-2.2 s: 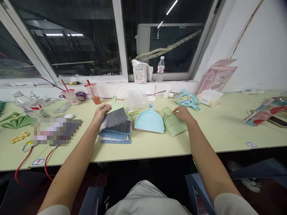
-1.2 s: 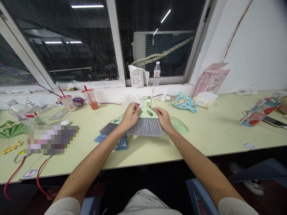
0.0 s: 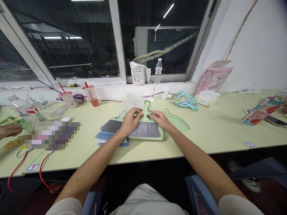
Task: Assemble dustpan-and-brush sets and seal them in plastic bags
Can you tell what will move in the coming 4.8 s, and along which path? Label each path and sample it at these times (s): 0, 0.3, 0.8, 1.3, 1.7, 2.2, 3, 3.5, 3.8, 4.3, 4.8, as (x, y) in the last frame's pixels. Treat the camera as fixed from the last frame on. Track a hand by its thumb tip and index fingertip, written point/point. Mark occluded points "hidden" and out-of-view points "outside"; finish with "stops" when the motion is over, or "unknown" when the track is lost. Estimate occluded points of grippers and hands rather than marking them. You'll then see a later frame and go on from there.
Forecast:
green brush with grey bristles: (146, 124) (146, 125) (146, 125) (146, 127) (152, 115) (154, 113) (152, 118) (152, 119) (150, 120) stops
green dustpan: (147, 126) (147, 126) (147, 127) (147, 128) (151, 117) (154, 115) (151, 119) (151, 120) (149, 121) (150, 122) (151, 123)
yellow-green paper label: hidden hidden hidden hidden hidden hidden hidden (122, 109) (127, 98) (149, 120) (152, 123)
left hand: (143, 114)/(142, 114) (143, 113)/(141, 115) (145, 116)/(145, 113) (145, 116)/(144, 119) (132, 106)/(134, 108) unknown
right hand: (149, 115)/(148, 117) (149, 116)/(147, 116) (148, 117)/(146, 118) (148, 116)/(153, 121) (158, 107)/(158, 108) (161, 106)/(161, 105) (157, 108)/(157, 108) (155, 109)/(155, 109) (154, 111)/(154, 113) (154, 112)/(154, 110) (154, 113)/(154, 111)

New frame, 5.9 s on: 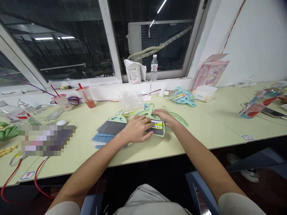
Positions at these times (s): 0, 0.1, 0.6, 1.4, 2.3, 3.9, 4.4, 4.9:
green brush with grey bristles: (152, 120) (152, 120) (150, 117) (159, 106) (149, 107) (120, 106) (121, 108) (123, 108)
green dustpan: (152, 122) (152, 122) (149, 119) (159, 107) (150, 108) (122, 106) (123, 109) (124, 109)
yellow-green paper label: (153, 124) (153, 123) (149, 118) (159, 106) (150, 108) (118, 107) (119, 108) (120, 109)
clear plastic bag: hidden hidden (131, 99) (126, 103) (133, 106) (141, 113) (153, 103) (147, 106)
left hand: (153, 133)/(155, 127) (152, 129)/(154, 123) (128, 97)/(124, 96) (119, 105)/(112, 102) (128, 107)/(126, 104) (111, 108)/(112, 105) (112, 108)/(114, 105) (114, 108)/(116, 106)
right hand: (151, 113)/(151, 112) (151, 113)/(152, 111) (154, 110)/(156, 109) (165, 103)/(166, 103) (158, 105)/(160, 104) (145, 107)/(149, 107) (166, 98)/(170, 98) (159, 101)/(163, 102)

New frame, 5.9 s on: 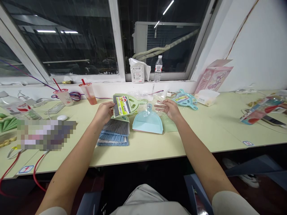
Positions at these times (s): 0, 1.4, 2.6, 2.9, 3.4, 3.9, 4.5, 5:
green brush with grey bristles: (126, 105) (137, 110) (136, 110) (137, 110) (138, 109) (139, 111) (142, 111) (143, 108)
green dustpan: (127, 106) (138, 110) (138, 110) (138, 110) (139, 109) (141, 111) (143, 111) (144, 107)
yellow-green paper label: (123, 105) (133, 111) (133, 111) (134, 110) (135, 109) (137, 111) (139, 112) (139, 108)
clear plastic bag: (148, 106) (144, 110) stops
left hand: (116, 105)/(116, 104) (127, 109)/(129, 108) (126, 107)/(129, 106) (126, 107)/(128, 106) (126, 109)/(129, 106) (129, 111)/(130, 107) (129, 112)/(128, 109) (131, 114)/(129, 112)
right hand: (162, 103)/(165, 104) (156, 104)/(159, 105) (161, 111)/(155, 106) (160, 108)/(155, 104) (158, 107)/(157, 104) (157, 108)/(159, 106) (160, 105)/(161, 104) (161, 103)/(163, 104)

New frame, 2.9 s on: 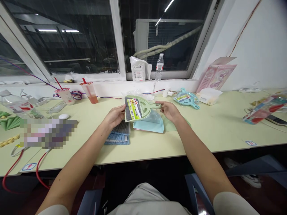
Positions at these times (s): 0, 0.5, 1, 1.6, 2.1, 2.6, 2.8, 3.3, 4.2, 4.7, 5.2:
green brush with grey bristles: (138, 109) (139, 108) (140, 110) (143, 110) (144, 106) (144, 107) (146, 105) (144, 103) (136, 114) (141, 120) (141, 120)
green dustpan: (139, 109) (140, 108) (142, 110) (144, 110) (145, 106) (145, 107) (147, 105) (144, 103) (137, 115) (142, 122) (142, 122)
yellow-green paper label: (135, 109) (136, 108) (138, 110) (140, 111) (140, 107) (138, 108) (140, 105) (138, 102) (134, 106) (141, 113) (140, 113)
clear plastic bag: (143, 109) (144, 109) (144, 110) (144, 111) (143, 109) (144, 109) (144, 107) (142, 105) (135, 112) (141, 119) (141, 119)
left hand: (127, 106)/(129, 105) (127, 108)/(130, 105) (130, 110)/(131, 106) (130, 111)/(129, 108) (132, 112)/(130, 111) (131, 111)/(132, 110) (129, 110)/(129, 110) (130, 107)/(127, 106) (127, 108)/(124, 103) (131, 107)/(128, 106) (129, 108)/(129, 110)
right hand: (161, 107)/(156, 103) (159, 106)/(159, 103) (158, 107)/(160, 105) (161, 104)/(162, 103) (162, 102)/(164, 103) (161, 103)/(164, 104) (163, 101)/(166, 103) (161, 102)/(165, 103) (160, 101)/(162, 105) (151, 110)/(152, 105) (150, 109)/(153, 111)

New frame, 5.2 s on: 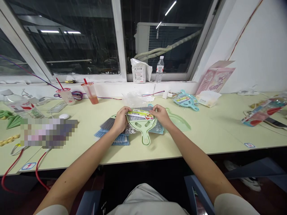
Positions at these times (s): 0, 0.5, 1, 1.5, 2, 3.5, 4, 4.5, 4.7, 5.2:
green brush with grey bristles: (141, 121) (139, 124) (143, 119) (145, 116) (136, 102) (168, 103) (166, 103) (163, 103) stops
green dustpan: (142, 122) (138, 126) (143, 121) (145, 117) (137, 101) (169, 104) (167, 104) (164, 104) stops
yellow-green paper label: (140, 114) (140, 117) (143, 112) (143, 110) (131, 101) (163, 103) (161, 103) (160, 103) stops
clear plastic bag: (141, 120) (139, 123) (143, 120) (145, 116) (136, 101) (167, 103) (165, 103) (163, 103) stops
green brush with grey bristles: (109, 124) (109, 124) (109, 124) (109, 124) (109, 124) (109, 124) (109, 124) (120, 124) (121, 123) (120, 120)
light blue dustpan: (158, 128) (158, 128) (158, 128) (158, 128) (158, 128) (158, 128) (158, 128) (158, 128) (158, 128) (148, 121)
left hand: (129, 109)/(130, 111) (134, 112)/(126, 113) (129, 109)/(131, 108) (130, 109)/(130, 108) (124, 105)/(121, 104) (129, 113)/(131, 108) (128, 113)/(131, 109) (123, 114)/(124, 113) (120, 114)/(119, 111) (116, 111)/(118, 112)
right hand: (150, 110)/(153, 112) (146, 113)/(153, 114) (157, 106)/(157, 106) (158, 103)/(156, 102) (155, 104)/(154, 104) (172, 102)/(176, 100) unknown

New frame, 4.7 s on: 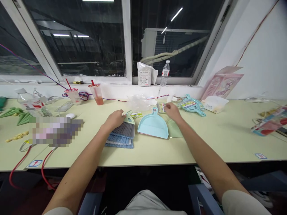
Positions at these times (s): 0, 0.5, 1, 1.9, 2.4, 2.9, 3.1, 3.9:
green brush with grey bristles: (126, 125) (125, 122) (140, 118) (152, 122) stops
pink dustpan: hidden hidden (161, 135) (171, 145) stops
left hand: (125, 116)/(124, 113) (122, 113)/(123, 114) (136, 108)/(136, 110) (145, 111)/(144, 114) (148, 114)/(146, 112) (148, 115)/(148, 117) (148, 114)/(148, 117) (146, 114)/(150, 111)
right hand: (165, 107)/(166, 105) (159, 116)/(158, 116) (160, 112)/(158, 114) (155, 111)/(153, 115) (153, 116)/(151, 114) (153, 115)/(152, 116) (153, 115)/(153, 116) (154, 112)/(152, 113)

